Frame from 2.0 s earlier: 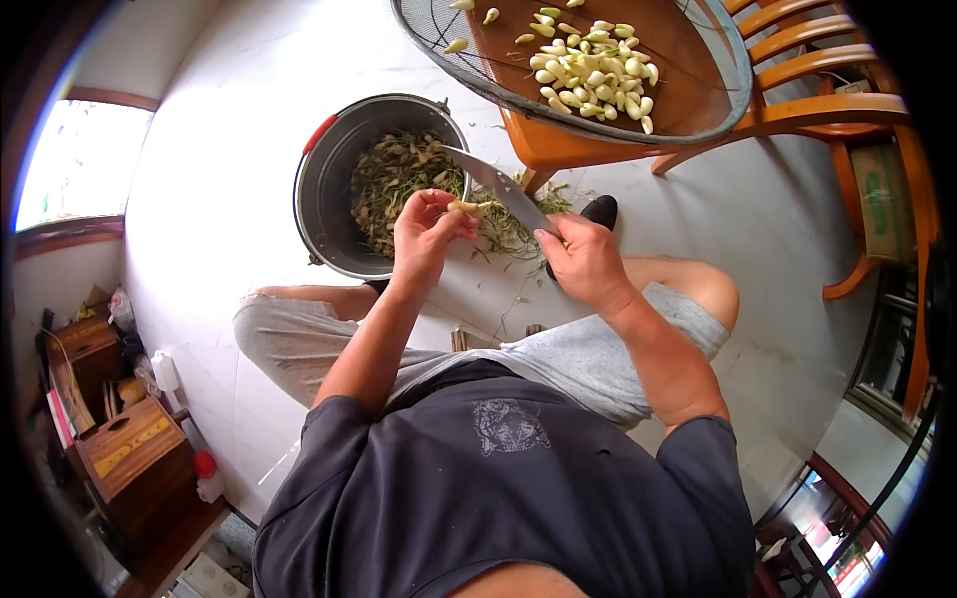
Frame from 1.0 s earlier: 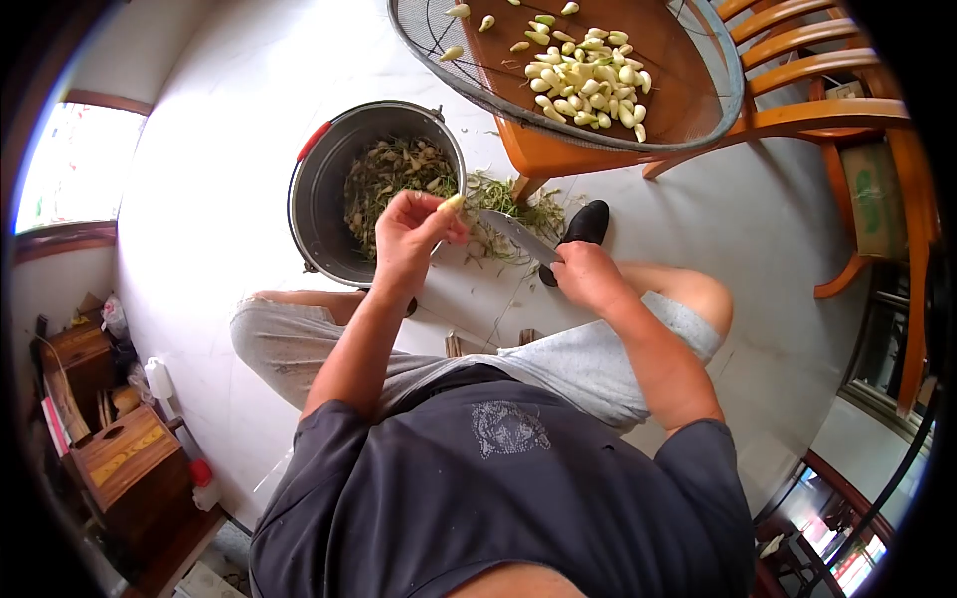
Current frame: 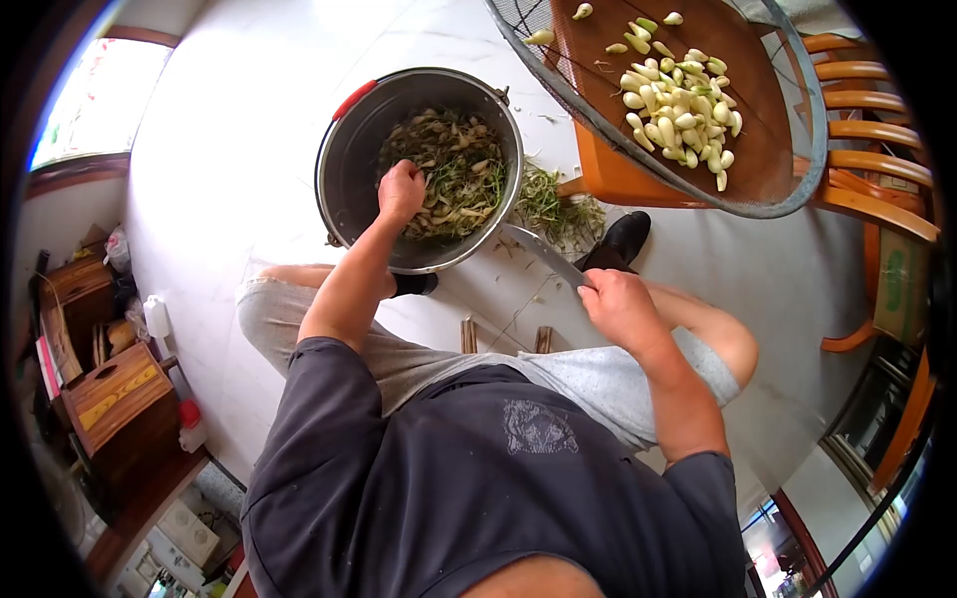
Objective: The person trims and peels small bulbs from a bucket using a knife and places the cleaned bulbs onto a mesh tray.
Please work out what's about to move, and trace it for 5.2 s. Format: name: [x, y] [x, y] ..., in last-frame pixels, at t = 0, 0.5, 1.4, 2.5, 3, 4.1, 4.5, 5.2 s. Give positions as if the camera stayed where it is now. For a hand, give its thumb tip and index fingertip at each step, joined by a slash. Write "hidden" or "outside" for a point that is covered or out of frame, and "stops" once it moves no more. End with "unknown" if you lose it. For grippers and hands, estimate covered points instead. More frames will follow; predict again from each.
large kitchen knife: [556, 262] [553, 261] [569, 248] [587, 235] [561, 258] [554, 261] [578, 235] [554, 262]
left hand: [418, 176]/[416, 171] [423, 164]/[422, 158] [537, 237]/[534, 232] [533, 228]/[545, 226] [534, 239]/[541, 242] [533, 237]/[546, 241] [534, 240]/[546, 243] [535, 245]/[546, 245]
right hand: [584, 290]/[589, 289] [582, 288]/[587, 285] [597, 283]/[595, 267] [605, 274]/[609, 272] [599, 287]/[596, 267] [596, 283]/[595, 265] [610, 277]/[610, 258] [593, 286]/[592, 265]

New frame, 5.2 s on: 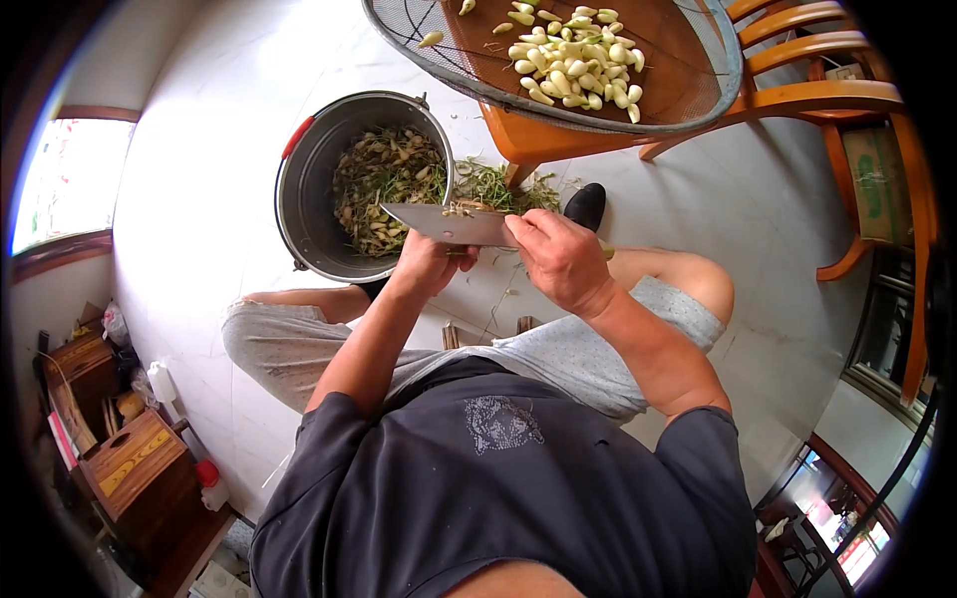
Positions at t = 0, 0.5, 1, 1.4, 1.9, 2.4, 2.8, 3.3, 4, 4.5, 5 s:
large kitchen knife: [478, 227] [479, 228] [507, 196] [501, 194] [499, 214] [519, 231] [506, 238] [533, 244] [526, 258] [514, 248] [503, 244]
small pale bulb: hidden hidden [466, 209] [442, 202] [454, 202] [446, 198] [465, 139] [495, 53] stops
left hand: [463, 218]/[475, 217] [464, 222]/[475, 217] [457, 214]/[467, 205] [444, 207]/[436, 193] [459, 211]/[450, 203] [450, 204]/[442, 194] [513, 33]/outside [477, 256]/[523, 231] [499, 227]/[488, 230] [373, 202]/[371, 200] [355, 206]/[350, 203]
right hand: [524, 242]/[515, 220] [525, 243]/[518, 222] [536, 222]/[534, 216] [530, 224]/[531, 220] [524, 237]/[521, 233] [542, 252]/[546, 251] [532, 250]/[537, 252] [562, 253]/[558, 250] [563, 260]/[554, 257] [544, 252]/[537, 247] [534, 250]/[529, 242]

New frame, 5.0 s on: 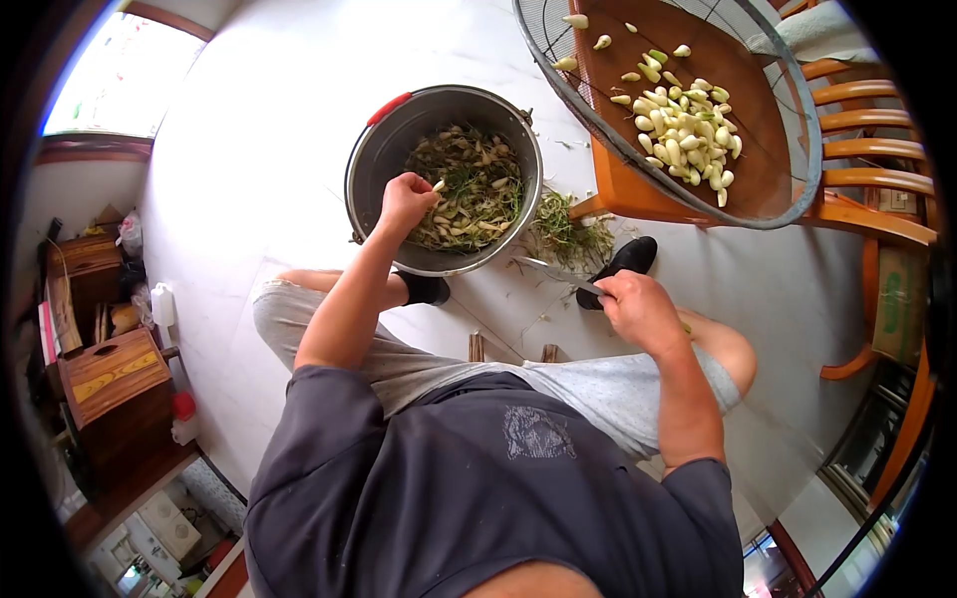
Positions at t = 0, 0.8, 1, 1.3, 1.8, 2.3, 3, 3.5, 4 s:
large kitchen knife: [577, 281] [581, 256] [572, 265] [574, 262] [607, 250] [603, 244] [588, 247] [591, 272] [588, 268]
small pale bulb: [438, 185] hidden hidden hidden [560, 243] [539, 219] [555, 231] [591, 182] hidden
left hand: [433, 197]/[428, 192] [561, 252]/[569, 252] [558, 254]/[565, 255] [562, 256]/[570, 254] [559, 247]/[565, 246] [543, 224]/[541, 214] [550, 232]/[544, 228] [591, 186]/[581, 180] [472, 110]/[473, 113]
right hand: [604, 296]/[601, 287] [614, 287]/[613, 268] [609, 292]/[607, 273] [609, 292]/[608, 271] [628, 283]/[625, 273] [621, 278]/[620, 269] [609, 280]/[605, 267] [611, 297]/[612, 296] [610, 297]/[612, 294]

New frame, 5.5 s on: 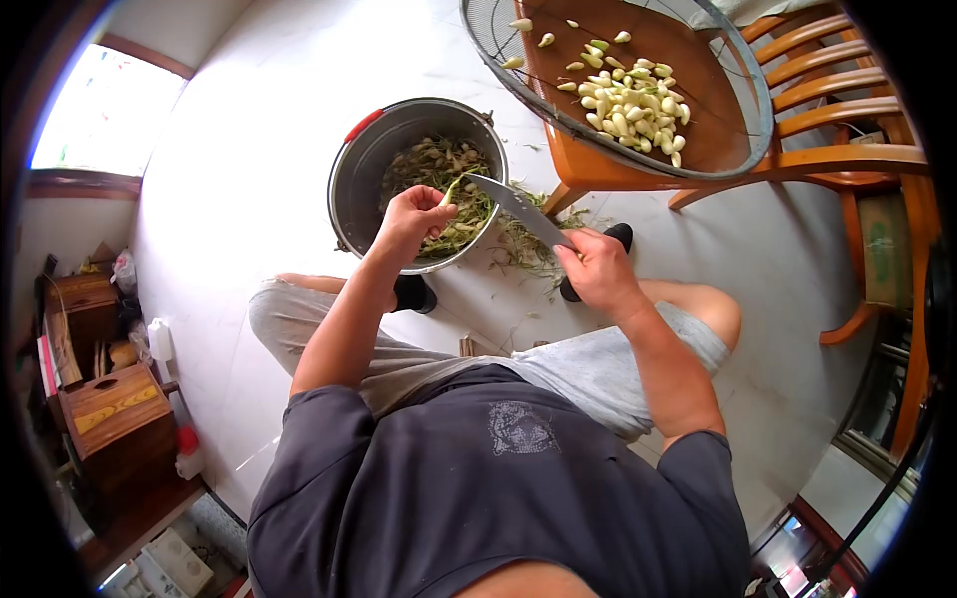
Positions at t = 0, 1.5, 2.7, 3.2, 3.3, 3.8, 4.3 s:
large kitchen knife: [534, 220] [562, 212] [546, 227] [580, 223] [575, 227] [561, 233] [541, 232]
small pale bulb: [447, 197] [511, 203] hidden [518, 202] [536, 197] hidden hidden
left hand: [455, 207]/[445, 204] [506, 201]/[505, 200] [515, 214]/[518, 210] [511, 203]/[517, 202] [530, 196]/[534, 194] [442, 144]/[439, 153] [414, 217]/[408, 215]
right hand: [561, 250]/[559, 240] [584, 243]/[584, 240] [577, 250]/[576, 231] [605, 253]/[605, 257] [597, 252]/[600, 256] [584, 258]/[592, 262] [569, 255]/[573, 255]

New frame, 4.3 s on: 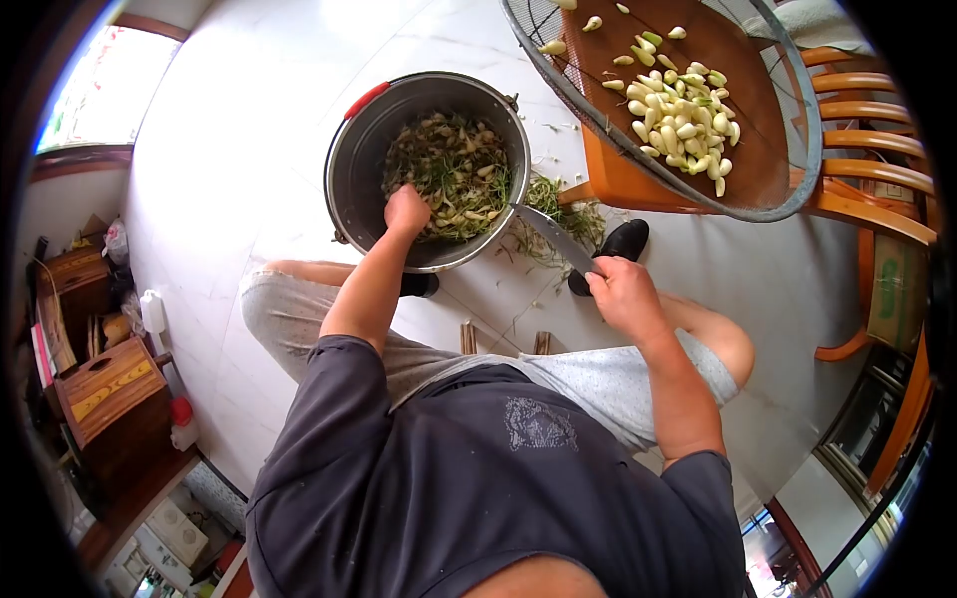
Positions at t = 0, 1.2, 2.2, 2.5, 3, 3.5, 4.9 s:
large kitchen knife: [565, 245] [575, 249] [570, 258] [603, 236] [596, 235] [580, 242] [601, 252]
left hand: [420, 202]/[413, 198] [540, 230]/[545, 221] [538, 225]/[542, 215] [544, 230]/[545, 215] [545, 223]/[546, 215] [536, 228]/[536, 224] [547, 230]/[556, 227]
right hand: [593, 275]/[597, 274] [610, 283]/[608, 262] [606, 284]/[606, 262] [623, 270]/[619, 258] [615, 271]/[612, 261] [612, 278]/[610, 261] [622, 278]/[620, 279]

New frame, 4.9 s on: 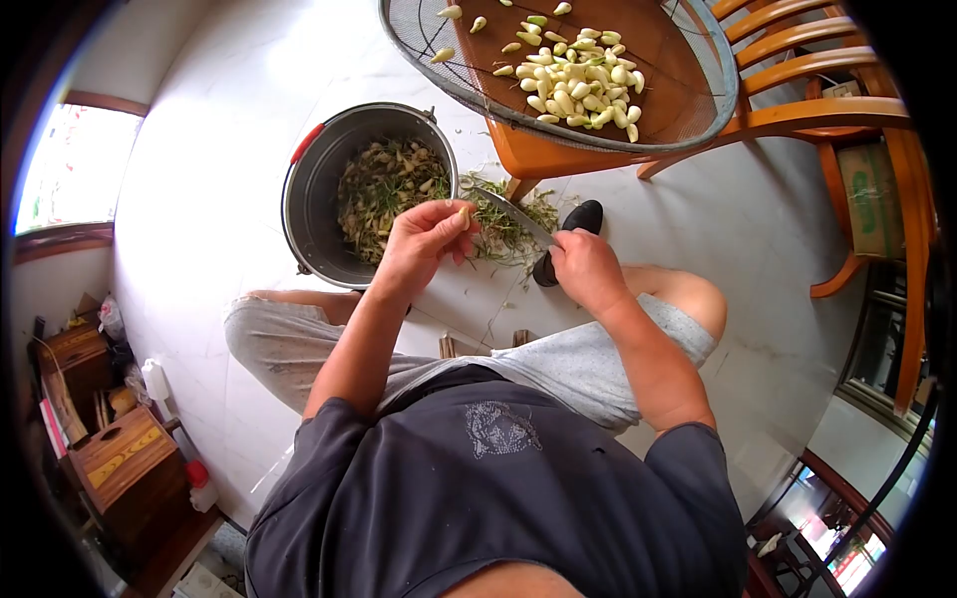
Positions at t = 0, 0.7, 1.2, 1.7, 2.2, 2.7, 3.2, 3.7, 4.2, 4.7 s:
large kitchen knife: [531, 227] [516, 228] [505, 230] [484, 220] [494, 232] [524, 213] [505, 221] [497, 229] [531, 224] [517, 227]
small pale bulb: hidden hidden hidden [418, 215] [437, 215] [459, 216] [467, 210] [467, 212] [466, 215] hidden
left hand: [461, 213]/[472, 210] [387, 206]/[386, 209] [375, 238]/[377, 231] [415, 218]/[418, 216] [474, 227]/[475, 231] [456, 215]/[459, 208] [461, 216]/[459, 210] [466, 220]/[464, 216] [460, 216]/[461, 211] [493, 55]/[485, 54]
right hand: [558, 246]/[558, 249] [544, 250]/[545, 244] [532, 248]/[532, 242] [518, 244]/[511, 230] [533, 253]/[525, 238] [550, 240]/[552, 238] [533, 246]/[528, 235] [531, 250]/[525, 236] [556, 247]/[557, 248] [546, 251]/[553, 253]

